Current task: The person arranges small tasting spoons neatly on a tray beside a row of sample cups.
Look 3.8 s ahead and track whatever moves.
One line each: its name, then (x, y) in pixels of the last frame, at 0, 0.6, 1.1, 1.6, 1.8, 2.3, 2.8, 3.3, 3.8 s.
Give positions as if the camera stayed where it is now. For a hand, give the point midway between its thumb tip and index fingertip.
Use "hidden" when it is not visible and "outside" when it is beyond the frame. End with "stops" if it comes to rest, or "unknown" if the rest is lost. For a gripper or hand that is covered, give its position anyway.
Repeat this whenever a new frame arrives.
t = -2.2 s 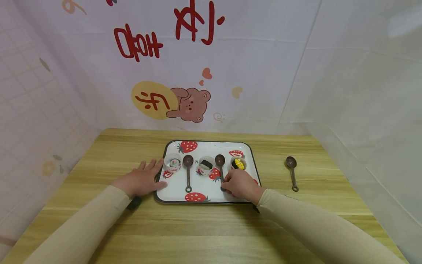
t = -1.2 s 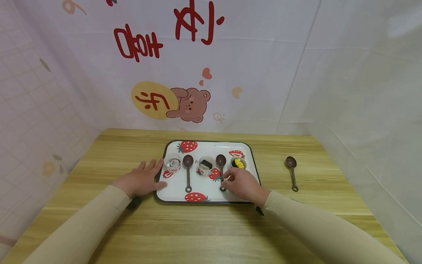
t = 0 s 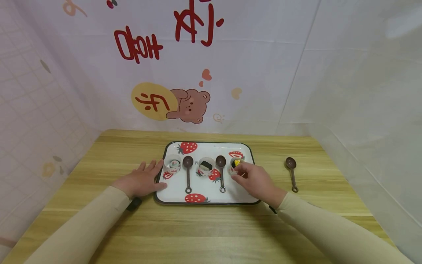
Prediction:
right hand: (234, 177) (249, 171) (260, 168) (269, 167) (273, 167) (279, 168) (285, 172) (292, 176) (296, 182)

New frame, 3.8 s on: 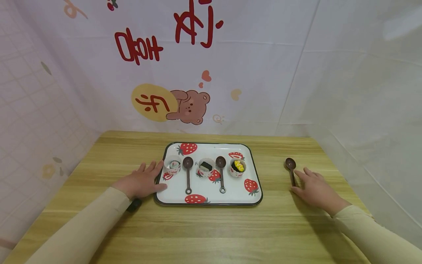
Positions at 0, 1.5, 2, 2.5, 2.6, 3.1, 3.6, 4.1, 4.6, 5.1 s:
dark brown tasting spoon: (291, 172) (291, 172) (290, 172) (287, 170) (287, 170) (284, 170) (285, 170) (283, 166) (279, 163) (275, 162)
right hand: (295, 182) (294, 187) (294, 186) (294, 185) (294, 185) (293, 185) (293, 185) (290, 181) (285, 179) (281, 178)

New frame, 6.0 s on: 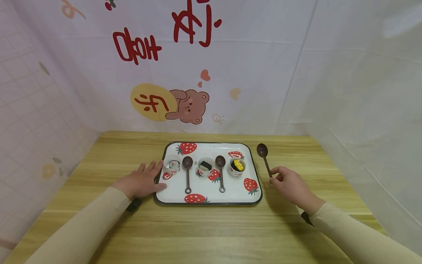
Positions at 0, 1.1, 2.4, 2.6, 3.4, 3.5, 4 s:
dark brown tasting spoon: (266, 161) (255, 166) (249, 172) stops
right hand: (271, 179) (260, 186) (254, 187) stops

